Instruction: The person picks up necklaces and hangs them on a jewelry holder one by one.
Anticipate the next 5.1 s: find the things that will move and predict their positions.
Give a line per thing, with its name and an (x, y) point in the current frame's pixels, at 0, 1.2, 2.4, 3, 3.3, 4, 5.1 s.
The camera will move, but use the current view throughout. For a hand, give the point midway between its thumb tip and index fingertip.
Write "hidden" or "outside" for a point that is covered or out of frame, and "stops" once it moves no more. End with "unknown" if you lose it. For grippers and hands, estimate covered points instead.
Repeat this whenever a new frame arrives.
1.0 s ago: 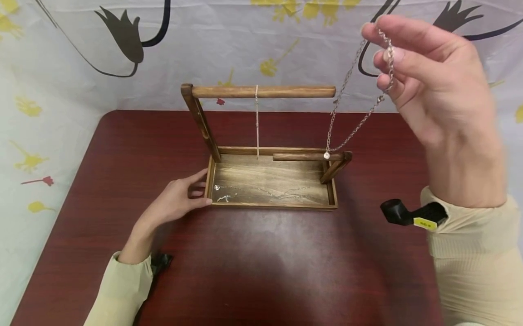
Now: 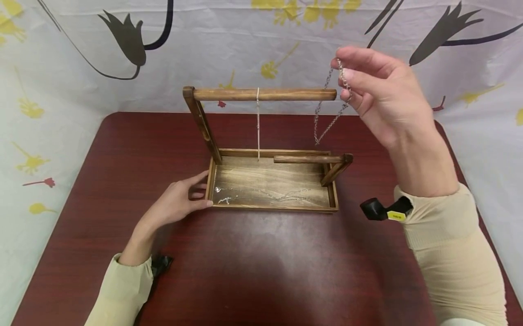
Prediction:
thick silver chain necklace: (323, 100) (285, 108) (282, 124) stops
right hand: (345, 64) (300, 72) (280, 85) (285, 90) (292, 89) (310, 88) (337, 110)

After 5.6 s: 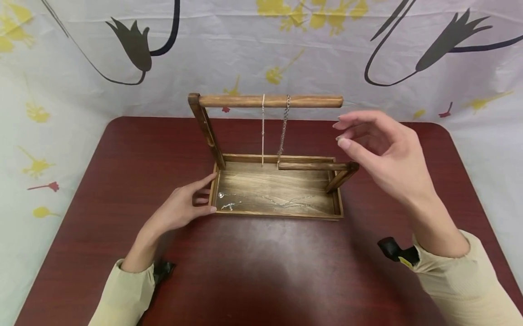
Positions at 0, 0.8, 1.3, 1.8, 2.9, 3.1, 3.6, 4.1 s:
right hand: (347, 133) (342, 164) (331, 179) (326, 183) (313, 185) (313, 185) (311, 186) (307, 189)

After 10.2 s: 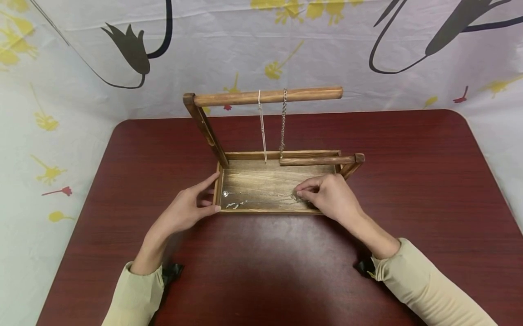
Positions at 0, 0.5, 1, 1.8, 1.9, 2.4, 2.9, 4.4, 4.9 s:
thin silver pendant necklace: (268, 197) (270, 196) (277, 195) (280, 200) (283, 201) (290, 192) (306, 183) hidden hidden
right hand: (301, 193) (304, 187) (304, 184) (301, 194) (300, 194) (306, 181) (320, 165) unknown

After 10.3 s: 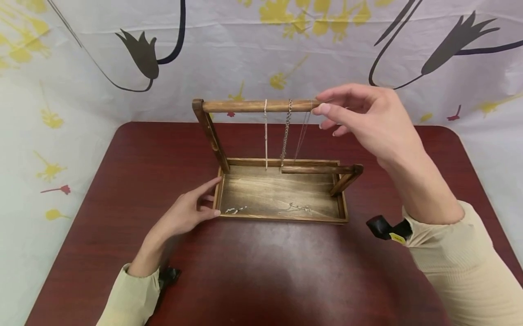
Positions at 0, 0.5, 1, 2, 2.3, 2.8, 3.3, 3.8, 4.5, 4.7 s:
right hand: (322, 103) (327, 111) (331, 125) (343, 161) (338, 174) (327, 192) (316, 201) (312, 203) stops

